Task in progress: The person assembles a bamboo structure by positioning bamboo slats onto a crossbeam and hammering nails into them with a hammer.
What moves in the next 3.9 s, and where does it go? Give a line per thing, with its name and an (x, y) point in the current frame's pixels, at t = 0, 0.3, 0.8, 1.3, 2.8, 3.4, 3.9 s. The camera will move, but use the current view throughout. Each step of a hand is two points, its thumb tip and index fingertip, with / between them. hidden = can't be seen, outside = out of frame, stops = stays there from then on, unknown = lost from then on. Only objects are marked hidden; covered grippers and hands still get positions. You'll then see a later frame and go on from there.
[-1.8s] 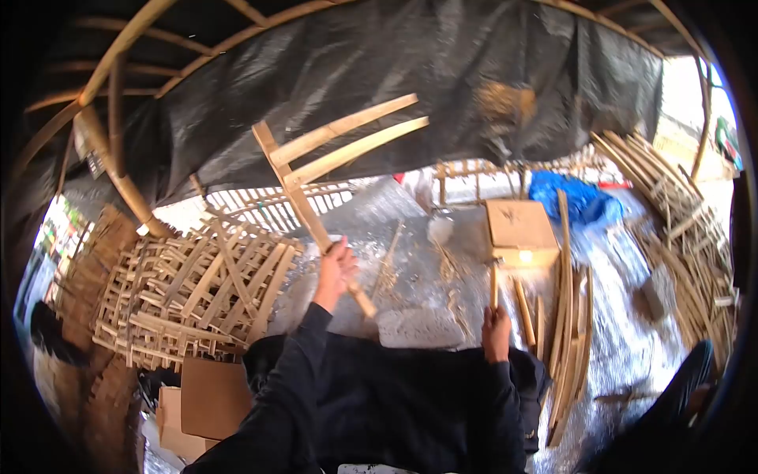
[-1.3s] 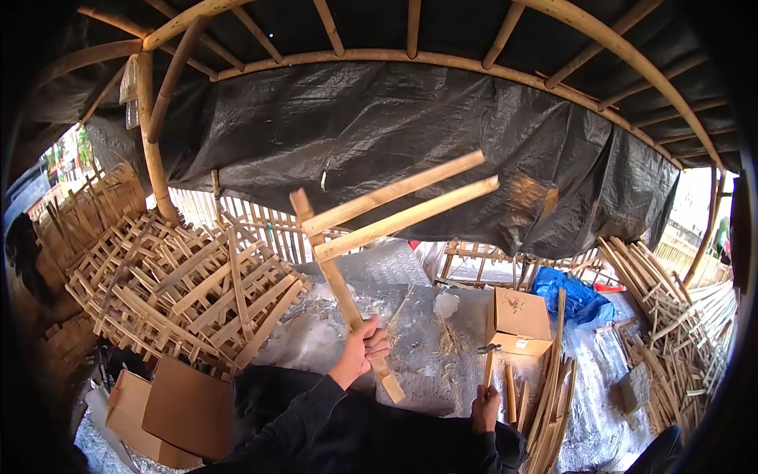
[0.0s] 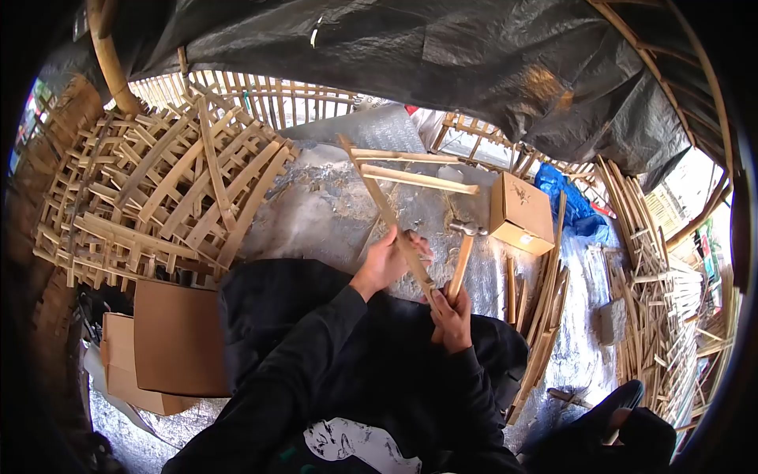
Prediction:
hammer with wooden handle: (462, 261) (490, 265) (500, 275) (503, 255) (440, 255) (437, 253) (433, 255)
bamboo crossbeam with two attached slats: (379, 196) (398, 201) (374, 235) (394, 258) (397, 264) (393, 264) (388, 254)
left hand: (393, 221)/(410, 240) (340, 202)/(382, 209) (318, 180)/(366, 182) (367, 246)/(386, 205) (370, 250)/(388, 227) (363, 242)/(374, 223) (368, 233)/(364, 216)
right hand: (436, 290)/(444, 296) (466, 299)/(477, 298) (485, 319)/(492, 307) (503, 294)/(502, 278) (441, 286)/(447, 279) stops

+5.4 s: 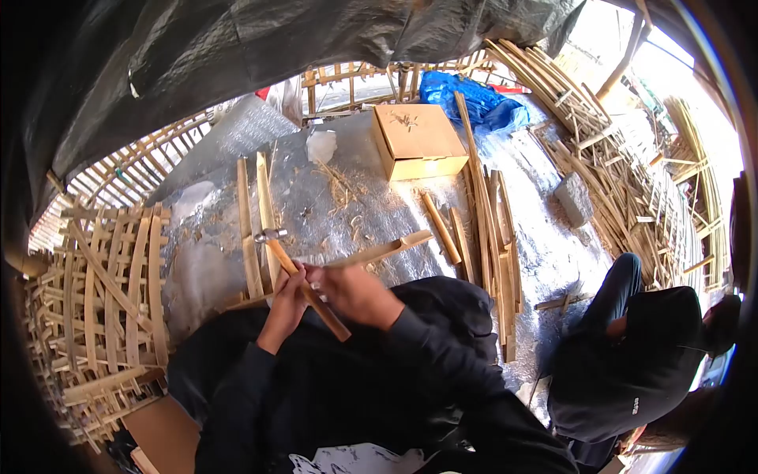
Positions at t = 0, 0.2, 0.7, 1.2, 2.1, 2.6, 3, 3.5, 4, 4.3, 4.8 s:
hammer with wooden handle: (296, 276) (297, 271) (307, 257) (303, 260) (280, 265) (281, 265) (314, 276) (401, 243) (303, 272) (297, 274) (311, 274)
left hand: (299, 267)/(311, 268) (299, 260)/(317, 270) (314, 254)/(316, 264) (308, 254)/(314, 263) (304, 273)/(297, 262) (297, 271)/(296, 266) (324, 295)/(328, 287) (300, 277)/(309, 270) (304, 280)/(317, 279) (297, 273)/(302, 290) (305, 272)/(314, 282)
right hand: (323, 284)/(325, 277) (385, 160)/(382, 161) (411, 115)/(411, 117) (414, 111)/(413, 110) (303, 268)/(303, 258) (302, 268)/(304, 261) (310, 253)/(311, 258) (388, 215)/(393, 221) (295, 273)/(306, 270) (447, 232)/(447, 229) (471, 247)/(479, 238)

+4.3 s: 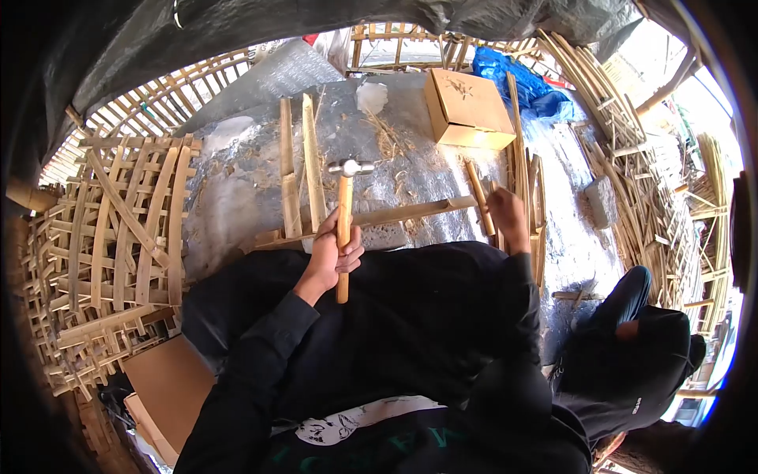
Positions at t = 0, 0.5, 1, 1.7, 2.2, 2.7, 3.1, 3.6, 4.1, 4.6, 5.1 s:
hammer with wooden handle: (345, 217) (360, 218) (315, 204) (290, 190) (291, 186) (296, 182) (297, 186) (300, 190) stops
single bamboo slat: hidden (522, 218) (575, 170) (376, 138) (362, 173) (344, 169) (335, 170) (339, 171) (340, 164) stops
left hand: (344, 216)/(348, 234) (353, 216)/(363, 227) (318, 203)/(324, 204) (296, 198)/(297, 185) (293, 192)/(295, 180) (297, 193)/(300, 182) (299, 193)/(302, 189) stops
right hand: (489, 202)/(489, 200) (504, 223)/(513, 216) (584, 119)/(581, 112) (400, 56)/(400, 56) (356, 122)/(353, 114) (346, 123)/(346, 125) (356, 146)/(361, 137) (338, 236)/(348, 192) (342, 229)/(350, 194) (344, 223)/(350, 192) (346, 221)/(351, 190)

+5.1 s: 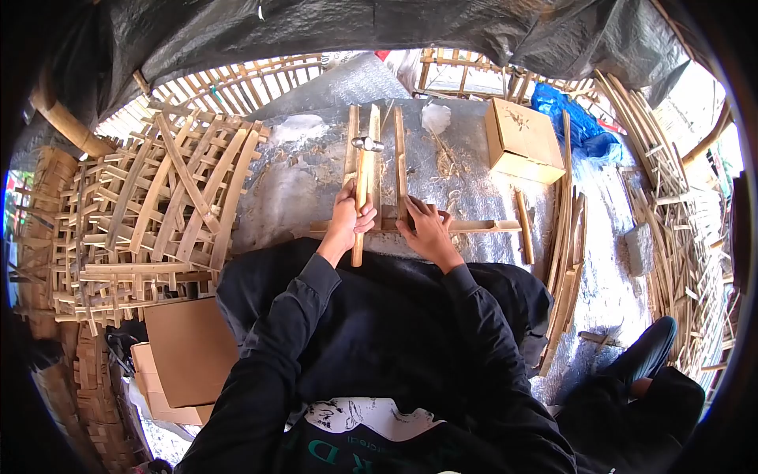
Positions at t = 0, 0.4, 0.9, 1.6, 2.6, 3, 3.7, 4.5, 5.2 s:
right hand: (397, 225)/(407, 197) (399, 223)/(409, 195) (405, 213)/(412, 194) (441, 462)/(409, 464) (463, 458)/(425, 467) (460, 460)/(436, 466) (417, 225)/(417, 206) (407, 234)/(403, 215) (402, 227)/(408, 213)

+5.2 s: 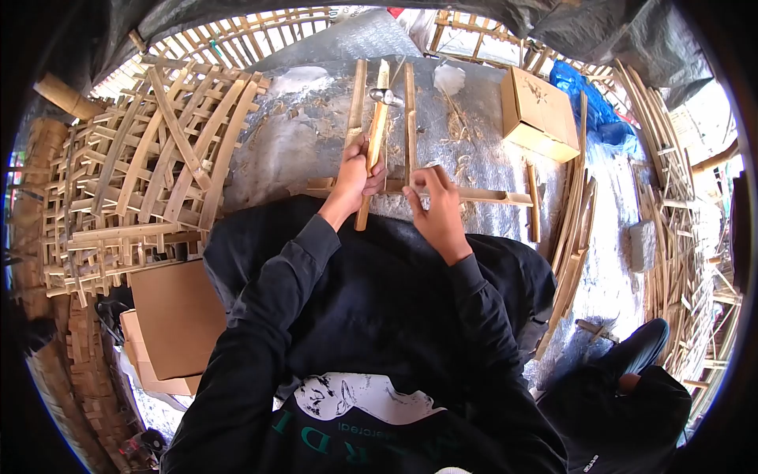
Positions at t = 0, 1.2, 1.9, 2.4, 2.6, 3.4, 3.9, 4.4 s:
hammer with wooden handle: (374, 146) (477, 167) (447, 173) (449, 200) (452, 200) (447, 206) stops
left hand: (371, 150)/(378, 148) (411, 169)/(411, 171) (415, 180)/(412, 177) (412, 179)/(409, 177) (412, 182)/(409, 180) (415, 182)/(402, 159) stops
right hand: (409, 189)/(417, 175) (455, 210)/(460, 209) (450, 213)/(454, 207) (454, 233)/(462, 235) (456, 232)/(464, 233) (453, 241)/(460, 236) stops

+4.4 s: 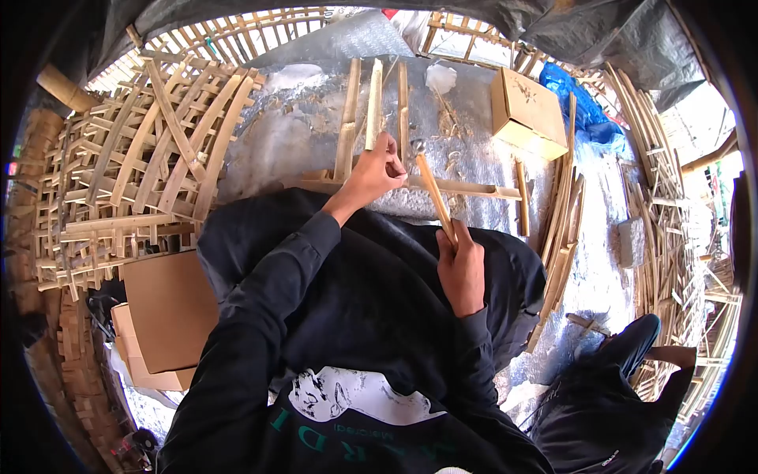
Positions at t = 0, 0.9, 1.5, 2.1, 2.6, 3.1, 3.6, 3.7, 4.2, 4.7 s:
hammer with wooden handle: (435, 197) (434, 196) (437, 199) (437, 195) (435, 198) (436, 196) (439, 182) (439, 180) (436, 196) (441, 190)
left hand: (405, 175)/(393, 154) (403, 182)/(399, 150) (398, 189)/(405, 163) (401, 189)/(409, 166) (398, 193)/(404, 160) (388, 191)/(400, 164) stops
right hand: (441, 234)/(450, 226) (442, 231)/(449, 224) (445, 233)/(453, 227) (444, 231)/(450, 225) (442, 235)/(448, 232) (445, 235)/(453, 229) (446, 226)/(453, 219) (444, 226)/(452, 220) (446, 231)/(456, 226) (455, 226)/(465, 221)

